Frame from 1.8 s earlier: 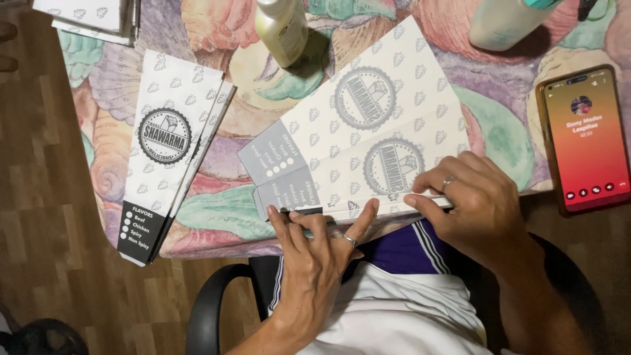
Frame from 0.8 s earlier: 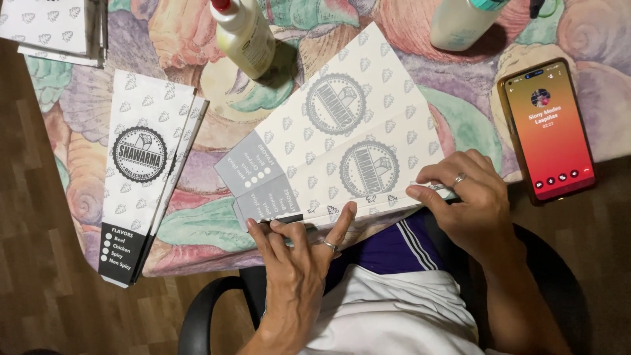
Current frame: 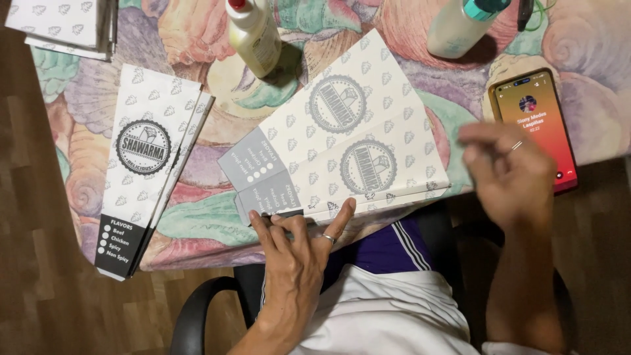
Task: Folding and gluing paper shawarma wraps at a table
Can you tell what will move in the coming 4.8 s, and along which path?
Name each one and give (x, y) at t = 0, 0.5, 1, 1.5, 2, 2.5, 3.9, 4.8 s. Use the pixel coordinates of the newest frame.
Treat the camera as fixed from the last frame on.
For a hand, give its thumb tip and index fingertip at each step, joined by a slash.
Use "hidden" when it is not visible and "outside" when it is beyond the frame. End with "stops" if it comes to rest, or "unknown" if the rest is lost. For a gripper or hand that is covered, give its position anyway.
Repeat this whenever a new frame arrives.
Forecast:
frosted bottle with teal cap: (463, 24) (480, 55) (440, 192) (414, 204) (420, 200) (387, 205) (293, 233) (198, 237)
left hand: (274, 232)/(357, 203) (284, 234)/(356, 204) (289, 233)/(354, 201) (288, 232)/(354, 203) (294, 232)/(353, 203) (285, 231)/(318, 207) (318, 232)/(276, 209) (233, 236)/(179, 226)
right hand: (466, 150)/(463, 134) (428, 89)/(491, 41) (409, 208)/(444, 175) (387, 213)/(420, 183) (392, 209)/(425, 180) (365, 214)/(390, 180) (312, 229)/(309, 200) (357, 209)/(359, 200)

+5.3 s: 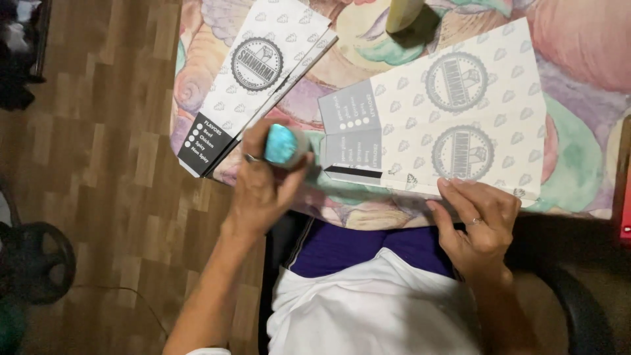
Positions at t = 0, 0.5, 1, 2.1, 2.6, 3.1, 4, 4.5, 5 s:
frosted bottle with teal cap: (285, 145) (259, 133) stops
bunch of shawarma paper wrappers: (436, 118) (435, 120) (433, 119) (435, 119) (473, 79) (446, 112) (443, 116) (445, 140) (443, 141)
left hand: (311, 161)/(281, 125) (330, 170)/(319, 160) (339, 176)/(340, 186) (416, 222)/(411, 179) (418, 225)/(410, 180) (418, 203)/(409, 160) (415, 204)/(407, 158) (415, 203)/(400, 169) (386, 163)/(385, 157)
right hand: (430, 196)/(442, 186) (427, 202)/(440, 182) (441, 192)/(444, 181) (438, 177)/(444, 180) (512, 193)/(517, 184) (426, 173)/(433, 171) (452, 48)/(458, 36) (416, 166)/(422, 162) (418, 164)/(420, 165)

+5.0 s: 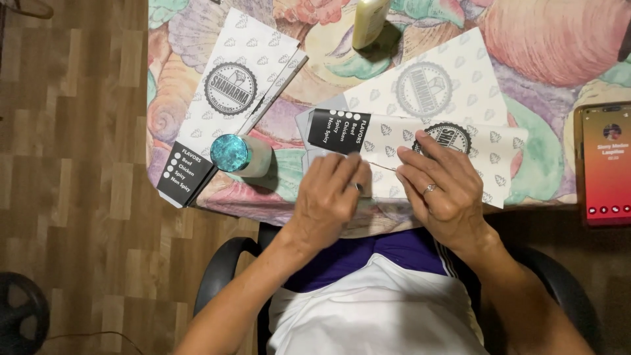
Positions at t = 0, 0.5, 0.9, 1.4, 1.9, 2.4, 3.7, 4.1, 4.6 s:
left hand: (368, 173)/(366, 167) (354, 155)/(356, 152) (350, 150)/(359, 150) (346, 149)/(360, 150) (352, 157)/(353, 172) (357, 151)/(376, 156) (374, 160)/(384, 170) (393, 168)/(391, 166) (426, 210)/(409, 163)
right hand: (398, 170)/(401, 171) (428, 181)/(427, 179) (470, 188)/(472, 188) (472, 191)/(472, 188) (474, 195)/(475, 190) (478, 197)/(479, 189) (479, 195)/(474, 188) (483, 196)/(462, 184) (480, 201)/(455, 186)

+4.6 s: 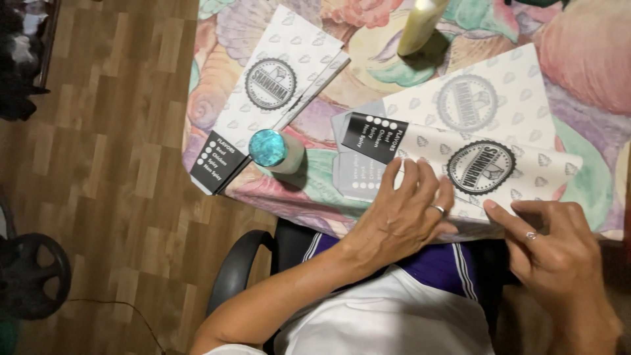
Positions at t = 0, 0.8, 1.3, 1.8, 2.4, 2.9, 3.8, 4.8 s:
frosted bottle with teal cap: (276, 151) (373, 144) (454, 125) (391, 121) (479, 124) (543, 141) (551, 135) outside
bunch of shawarma paper wrappers: (458, 161) (480, 169) (447, 166) (465, 169) (449, 163) (453, 162) stops
left hand: (458, 227)/(446, 177) (436, 218)/(467, 208) (418, 199)/(453, 190) (422, 204)/(449, 199) (419, 202)/(459, 187) (419, 204)/(457, 189) (431, 208)/(458, 189) (422, 185)/(448, 178)
right hand: (515, 224)/(490, 205) (349, 179)/(356, 128) (428, 158)/(443, 110) (382, 152)/(384, 104) (461, 162)/(464, 111) (507, 176)/(527, 125) (512, 172)/(534, 126) (508, 214)/(524, 207)

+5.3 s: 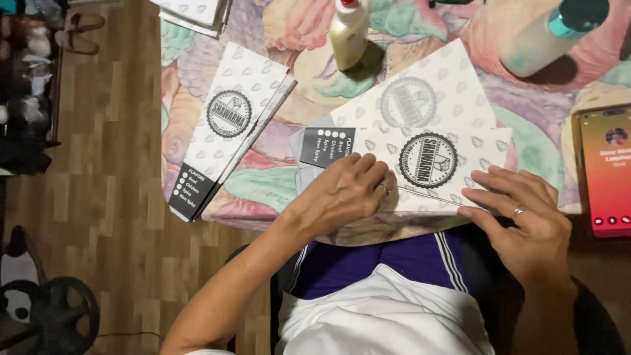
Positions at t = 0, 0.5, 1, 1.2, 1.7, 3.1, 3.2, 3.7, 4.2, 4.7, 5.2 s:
bunch of shawarma paper wrappers: (406, 160) (436, 163) (433, 168) (432, 178) (539, 326) (439, 236) (437, 238) (447, 256) (443, 301) (441, 300) (438, 292)
single shawarma paper wrapper: hidden hidden hidden hidden (408, 122) (420, 131) (420, 131) (420, 131) hidden hidden hidden
single shawarma paper wrapper: hidden hidden hidden hidden hidden hidden hidden (458, 213) (441, 140) (428, 120) (429, 130)
left hand: (373, 172)/(378, 183) (398, 147)/(393, 157) (416, 167)/(402, 167) (421, 166)/(404, 169) (375, 73)/(364, 74) (425, 240)/(414, 239) (426, 243)/(417, 239) (422, 216)/(422, 216) (397, 100)/(389, 95) (395, 145)/(392, 136) (404, 149)/(414, 117)
right hand: (460, 205)/(467, 193) (458, 182)/(462, 179) (438, 169)/(443, 163) (442, 170)/(442, 169) (525, 345)/(514, 343) (449, 239)/(456, 235) (446, 242)/(455, 238) (458, 274)/(460, 275) (445, 351)/(439, 333) (455, 324)/(446, 326) (445, 308)/(442, 312)

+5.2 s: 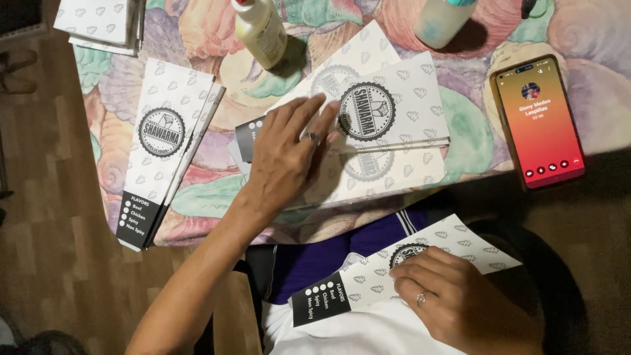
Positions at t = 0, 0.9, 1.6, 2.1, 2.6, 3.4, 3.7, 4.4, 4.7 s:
bunch of shawarma paper wrappers: (392, 271) (380, 241) (406, 208) (417, 207) (397, 216) (388, 237) (387, 293) (392, 269) (377, 240)
single shawarma paper wrapper: hidden hidden hidden hidden hidden (389, 205) (349, 143) (346, 116) (346, 118)
left hand: (336, 137)/(335, 105) (346, 148)/(346, 98) (339, 145)/(338, 93) (358, 171)/(366, 151) (376, 221)/(375, 224) (370, 218)/(362, 222) (301, 106)/(299, 107) (331, 157)/(324, 142) (375, 262)/(340, 246)
right hand: (399, 285)/(400, 290) (395, 238)/(393, 238) (427, 196)/(440, 204) (443, 205)/(451, 216) (404, 221)/(409, 212) (402, 245)/(395, 230) (398, 343)/(404, 337) (401, 287)/(401, 282) (392, 240)/(396, 254)

